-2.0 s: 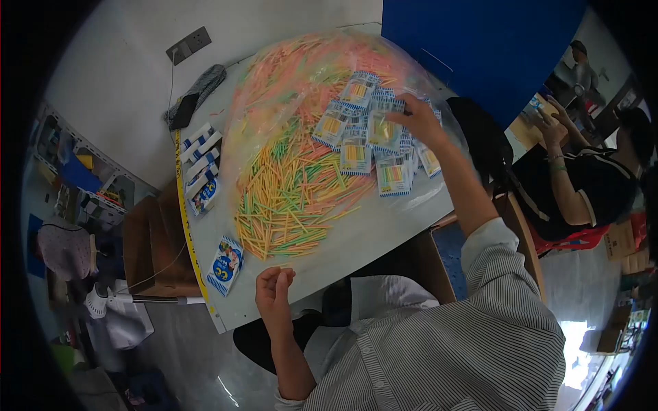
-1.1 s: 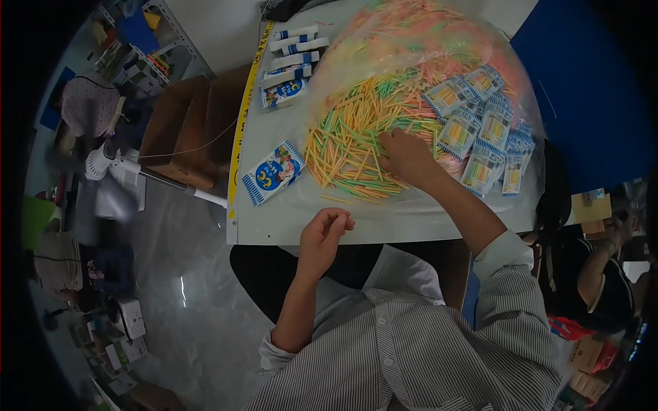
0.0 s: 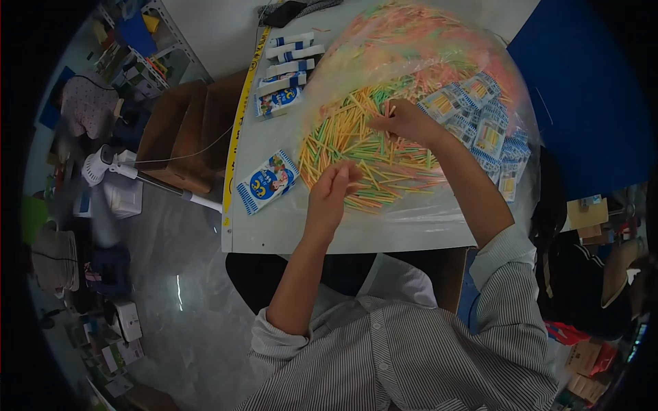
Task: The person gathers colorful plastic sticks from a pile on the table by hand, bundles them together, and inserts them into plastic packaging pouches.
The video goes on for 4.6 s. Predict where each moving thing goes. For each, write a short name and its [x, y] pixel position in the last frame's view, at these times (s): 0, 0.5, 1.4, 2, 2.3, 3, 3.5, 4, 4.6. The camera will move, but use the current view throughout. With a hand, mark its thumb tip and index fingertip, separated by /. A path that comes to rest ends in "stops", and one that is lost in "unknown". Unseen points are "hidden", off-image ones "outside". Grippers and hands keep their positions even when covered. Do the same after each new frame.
bundle of colorful sticks: [389, 115] [366, 131] [354, 121] [367, 192] [346, 216] [323, 214] [318, 218] [341, 245] [335, 242]
left hand: [346, 168]/[354, 165] [369, 117]/[372, 118] [361, 113]/[358, 104] [373, 186]/[381, 181] [356, 213]/[364, 210] [326, 205]/[340, 201] [322, 212]/[331, 200] [346, 244]/[362, 243] [344, 243]/[356, 246]
right hand: [372, 125]/[389, 130] [368, 139]/[368, 137] [386, 109]/[363, 112] [370, 166]/[352, 171] [345, 193]/[340, 197] [332, 190]/[333, 190] [359, 202]/[339, 193] [353, 227]/[344, 222] [347, 231]/[347, 229]

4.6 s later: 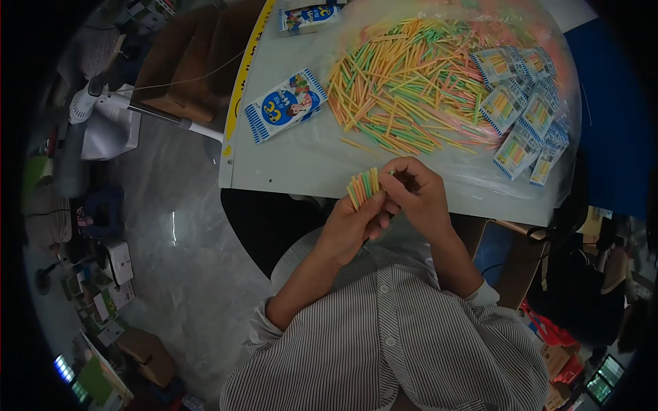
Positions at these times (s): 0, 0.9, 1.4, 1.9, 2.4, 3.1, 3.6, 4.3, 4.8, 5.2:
bundle of colorful sticks: [365, 189] [365, 196] [366, 198] [368, 201] [372, 203] [363, 192] [354, 157] [366, 163] [364, 166] [364, 168]
left hand: [376, 191]/[390, 197] [377, 201]/[388, 211] [376, 200]/[386, 209] [379, 204]/[388, 215] [377, 208]/[387, 217] [373, 223]/[383, 215] [361, 159]/[370, 161] [372, 169]/[383, 168] [371, 172]/[379, 174] [369, 174]/[377, 173]
right hand: [384, 178]/[384, 175] [383, 185]/[381, 178] [377, 191]/[374, 179] [379, 190]/[374, 186] [375, 197]/[372, 190] unknown

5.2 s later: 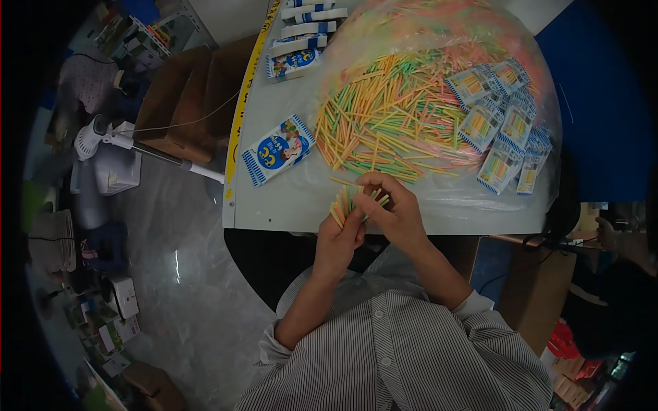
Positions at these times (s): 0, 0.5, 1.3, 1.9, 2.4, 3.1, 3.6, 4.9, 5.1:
bundle of colorful sticks: [352, 203] [358, 208] [362, 218] [368, 219] [368, 228] [391, 237] [452, 187] [431, 180] [421, 185]
blue and white printed pouch: [278, 150] [278, 150] [278, 150] [278, 150] [278, 150] [278, 150] [284, 145] [346, 194] [373, 184]
left hand: [357, 208]/[364, 207] [364, 211]/[370, 217] [365, 221]/[373, 219] [364, 226]/[374, 228] [373, 242]/[381, 246] [357, 234]/[362, 236] [281, 173]/[266, 149] [325, 191]/[322, 186] [325, 180]/[316, 165]
right hand: [364, 195]/[364, 188] [367, 197]/[362, 190] [361, 213]/[356, 204] [358, 218]/[353, 208] [361, 234]/[357, 230] [377, 253]/[360, 266] [441, 177]/[438, 195] [409, 181]/[406, 176] [393, 195]/[397, 191]

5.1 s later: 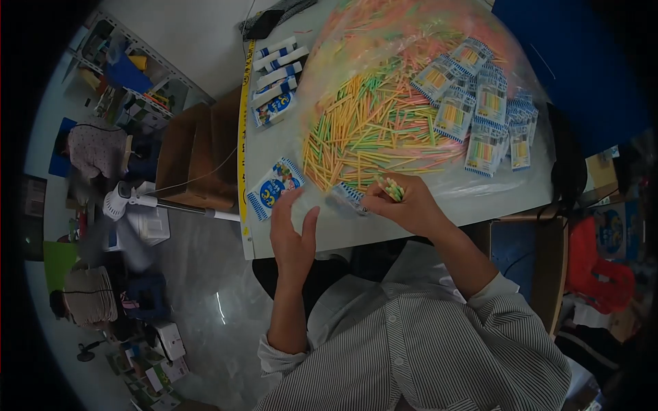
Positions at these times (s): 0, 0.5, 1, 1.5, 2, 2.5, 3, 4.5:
bundle of colorful sticks: [391, 189] [355, 239] [370, 193] [363, 207] hidden hidden hidden hidden
blue and white printed pouch: [350, 199] [340, 193] [340, 195] [341, 199] [344, 199] [339, 199] [359, 219] [506, 157]
left hand: [309, 205]/[298, 195] [330, 222]/[320, 211] [338, 218]/[329, 207] [337, 209]/[331, 202] [362, 211]/[358, 208] [325, 201]/[323, 203] [371, 232]/[362, 215] [366, 219]/[367, 211]
right hand: [366, 204]/[372, 200] [351, 236]/[348, 226] [356, 199]/[362, 187] [359, 217]/[364, 195] [380, 212]/[380, 199] [366, 215]/[349, 172] [386, 224]/[381, 210] [404, 122]/[401, 111]

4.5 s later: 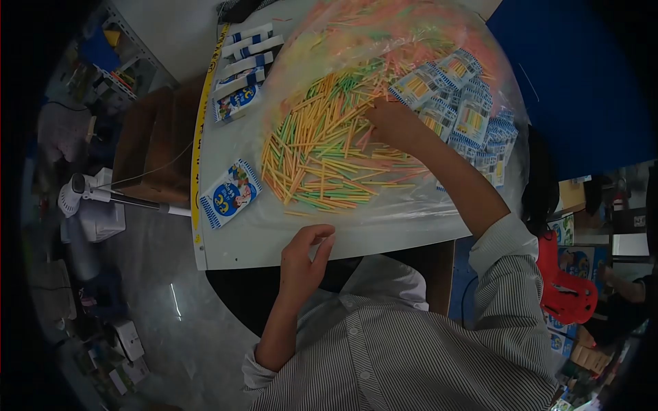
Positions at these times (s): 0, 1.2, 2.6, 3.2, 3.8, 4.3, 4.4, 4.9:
bundle of colorful sticks: [367, 132] [313, 179] [269, 184] [281, 194] [313, 238] [307, 240] [305, 242] [308, 246]
left hand: [329, 238]/[329, 229] [320, 174]/[330, 179] [263, 173]/[271, 162] [293, 192]/[301, 180] [321, 237]/[337, 234] [316, 240]/[329, 239] [315, 242]/[327, 243] [320, 248]/[329, 249]
right hand: [377, 130]/[375, 118] [341, 118]/[346, 100] [327, 188]/[327, 183] [334, 188]/[311, 179] [329, 216]/[317, 211] [321, 230]/[323, 225] [322, 232]/[322, 226] [315, 239]/[317, 231]

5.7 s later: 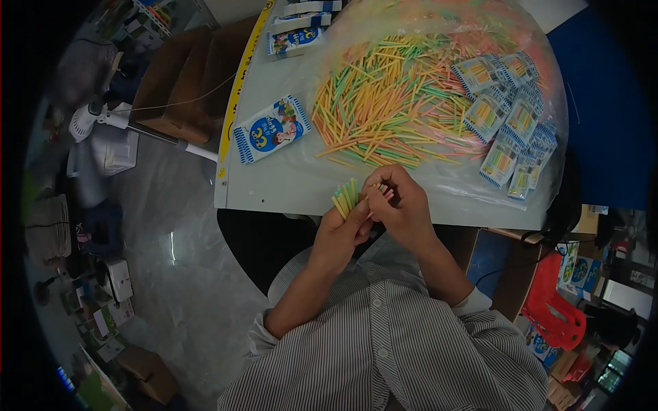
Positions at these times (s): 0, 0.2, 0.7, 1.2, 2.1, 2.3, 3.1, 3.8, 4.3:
bundle of colorful sticks: [356, 197] [357, 203] [357, 207] [358, 210] [356, 219] [356, 222] [353, 222] [413, 179] [397, 192]
left hand: [364, 201]/[372, 204] [365, 208]/[375, 211] [365, 215]/[372, 218] [360, 212]/[373, 219] [365, 221]/[377, 229] [366, 225]/[378, 233] [369, 234]/[376, 242] [278, 143]/[273, 123] [286, 151]/[284, 134]
right hand: [367, 194]/[369, 185] [366, 192]/[364, 182] [362, 200]/[358, 187] [362, 200]/[359, 189] [359, 207]/[346, 204] [360, 206]/[348, 208] [356, 217]/[342, 203] [397, 176]/[389, 177] [379, 190]/[381, 186]

